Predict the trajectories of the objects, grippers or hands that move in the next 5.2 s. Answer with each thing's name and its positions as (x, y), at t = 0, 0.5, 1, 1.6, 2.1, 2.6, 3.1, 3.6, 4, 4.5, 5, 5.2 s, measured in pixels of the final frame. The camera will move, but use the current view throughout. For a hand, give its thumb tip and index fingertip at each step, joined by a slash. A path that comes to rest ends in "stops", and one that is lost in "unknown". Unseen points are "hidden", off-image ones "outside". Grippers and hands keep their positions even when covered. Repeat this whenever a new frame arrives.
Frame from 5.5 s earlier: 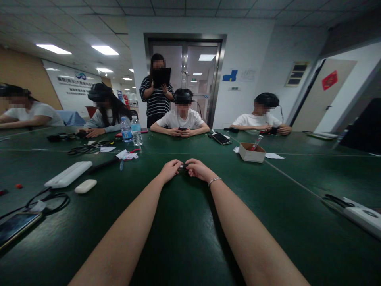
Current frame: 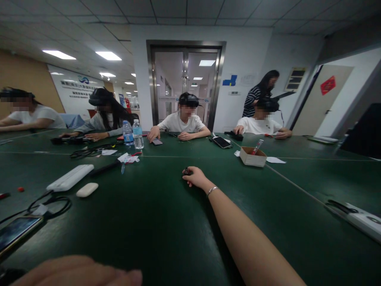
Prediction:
right hand: (183, 178)/(183, 174) (183, 178)/(183, 174) (183, 177)/(183, 174) (190, 173)/(187, 170) (186, 174)/(186, 173) (189, 171)/(187, 169) (191, 171)/(188, 168) (190, 171)/(188, 167) (190, 172)/(189, 167) (190, 170)/(189, 167) stops

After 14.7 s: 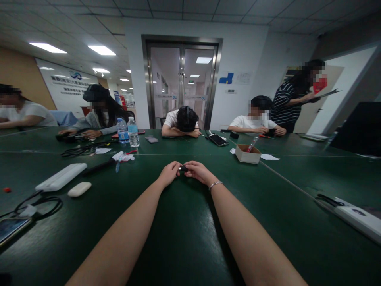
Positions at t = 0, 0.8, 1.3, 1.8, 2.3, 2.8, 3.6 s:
right hand: (186, 167)/(185, 165) (186, 167)/(185, 165) (185, 167)/(185, 165) (186, 166)/(185, 164) (187, 166)/(185, 165) (186, 166)/(185, 164) (176, 173)/(177, 169)

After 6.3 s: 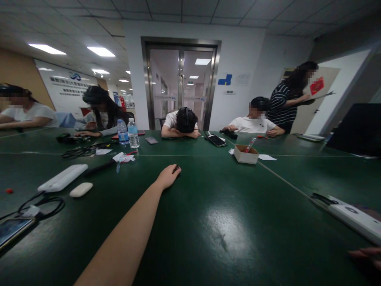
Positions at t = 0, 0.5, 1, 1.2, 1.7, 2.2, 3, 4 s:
left hand: (181, 170)/(180, 170) (181, 169)/(180, 169) (180, 170)/(179, 169) (179, 168)/(178, 168) (175, 164)/(175, 163) (178, 167)/(177, 165) (176, 163)/(175, 167) (178, 165)/(176, 167)

